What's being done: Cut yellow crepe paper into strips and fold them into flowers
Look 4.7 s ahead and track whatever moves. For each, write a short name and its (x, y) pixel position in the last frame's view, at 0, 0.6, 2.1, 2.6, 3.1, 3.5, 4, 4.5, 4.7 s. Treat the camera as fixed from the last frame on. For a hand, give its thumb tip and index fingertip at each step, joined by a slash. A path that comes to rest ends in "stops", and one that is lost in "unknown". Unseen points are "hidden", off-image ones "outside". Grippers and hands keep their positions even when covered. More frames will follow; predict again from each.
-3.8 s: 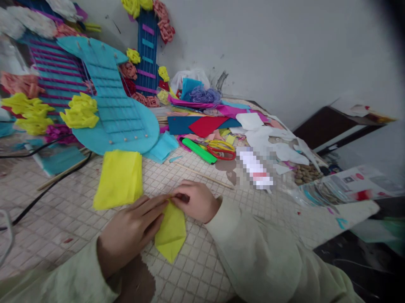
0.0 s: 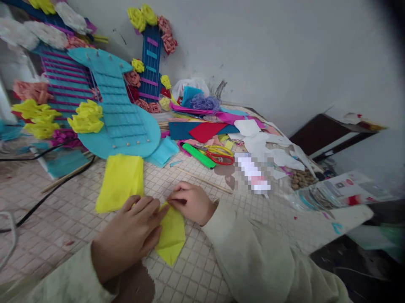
small folded yellow crepe paper piece: (170, 235) (170, 234) (170, 233) (171, 233) (170, 233) (169, 232) (165, 199) (171, 180) (169, 186)
left hand: (159, 223)/(168, 215) (158, 223)/(169, 213) (163, 229)/(170, 214) (162, 226)/(170, 214) (158, 214)/(168, 205) (155, 212)/(165, 201) (160, 202)/(158, 184) (141, 190)/(142, 189) (132, 189)/(130, 193)

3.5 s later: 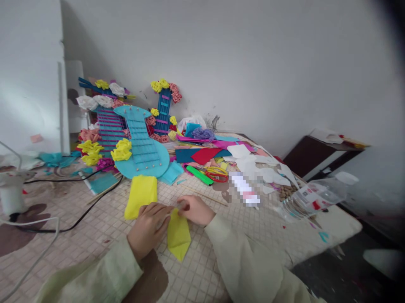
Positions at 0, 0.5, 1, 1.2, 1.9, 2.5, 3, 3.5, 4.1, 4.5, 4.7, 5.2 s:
small folded yellow crepe paper piece: (178, 235) (176, 207) (180, 194) (178, 199) (181, 202) (181, 201) (181, 200) stops
left hand: (169, 217)/(175, 210) (172, 208)/(170, 197) (160, 199)/(160, 199) (155, 198)/(152, 202) (173, 213)/(177, 210) (175, 211)/(174, 211) (174, 207)/(170, 212) (174, 206)/(170, 211) (174, 206)/(170, 211) (173, 205)/(170, 211) (171, 205)/(169, 207) (172, 205)/(168, 205)
right hand: (180, 211)/(177, 203) (194, 196)/(194, 187) (195, 195)/(190, 196) (192, 199)/(188, 201) (193, 204)/(191, 204) (192, 204)/(192, 205) (191, 203)/(195, 206) (191, 203)/(195, 206) (191, 203)/(196, 206) (191, 203)/(196, 206) (191, 202)/(195, 204) (184, 206)/(177, 212)

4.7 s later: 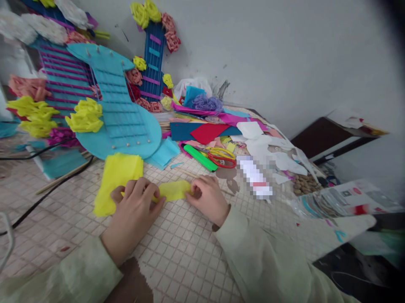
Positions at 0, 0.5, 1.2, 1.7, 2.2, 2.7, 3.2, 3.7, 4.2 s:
small folded yellow crepe paper piece: (174, 190) (170, 191) (175, 191) (173, 191) (172, 191) (176, 216) (164, 205) (167, 198) (170, 200)
left hand: (161, 196)/(157, 199) (161, 197)/(156, 197) (160, 197)/(155, 198) (154, 199)/(151, 199) (153, 198)/(160, 191) (162, 204)/(164, 188) (163, 197)/(170, 195) (157, 200)/(163, 189) (153, 210)/(158, 206)
right hand: (188, 192)/(193, 195) (178, 199)/(169, 205) (194, 195)/(190, 203) (196, 196)/(189, 203) (209, 183)/(195, 181) (169, 206)/(170, 208) (188, 185)/(185, 179) (188, 195)/(184, 194) (189, 199)/(189, 202)

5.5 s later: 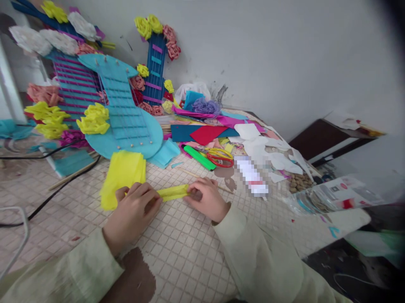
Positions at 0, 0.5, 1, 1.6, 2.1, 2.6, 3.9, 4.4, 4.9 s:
left hand: (161, 200)/(159, 203) (161, 199)/(157, 204) (161, 198)/(157, 203) (159, 197)/(155, 201) (157, 197)/(151, 202) (156, 197)/(151, 201) (164, 202)/(171, 194) unknown
right hand: (186, 198)/(188, 195) (187, 195)/(190, 197) (187, 194)/(190, 197) (186, 194)/(189, 195) (177, 199)/(164, 202) (179, 201)/(171, 203) (180, 196)/(176, 192) (186, 193)/(181, 197) (183, 196)/(181, 196)

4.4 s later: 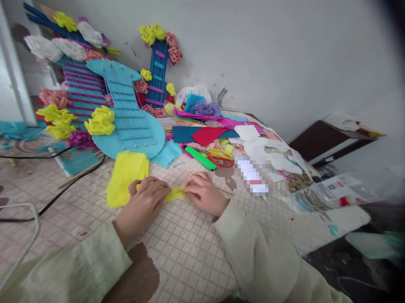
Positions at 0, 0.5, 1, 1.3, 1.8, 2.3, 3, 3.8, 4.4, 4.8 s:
small folded yellow crepe paper piece: (175, 194) (175, 193) (176, 191) (176, 190) (175, 190) (173, 193) (171, 191) (164, 189) (169, 192) (169, 193)
right hand: (188, 192)/(184, 195) (185, 194)/(183, 195) (183, 195)/(181, 189) (184, 192)/(184, 192) (183, 191)/(183, 187) (182, 195)/(183, 189) (185, 184)/(184, 186) (172, 185)/(173, 185) (176, 192)/(175, 186) (177, 191)/(174, 192)

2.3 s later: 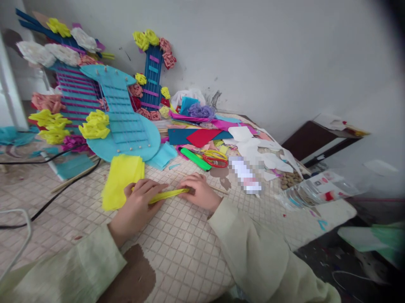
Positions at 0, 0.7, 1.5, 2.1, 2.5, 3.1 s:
small folded yellow crepe paper piece: (169, 194) (166, 192) (159, 191) (164, 193) stops
left hand: (163, 197)/(168, 189) (160, 197)/(161, 196) (156, 195)/(160, 198) (158, 198)/(162, 202) (156, 198)/(158, 203) (157, 200)/(158, 205)
right hand: (178, 196)/(178, 190) (180, 184)/(179, 187) (167, 186)/(168, 186) (171, 193)/(170, 187) (172, 192)/(170, 193) (175, 192)/(173, 195)

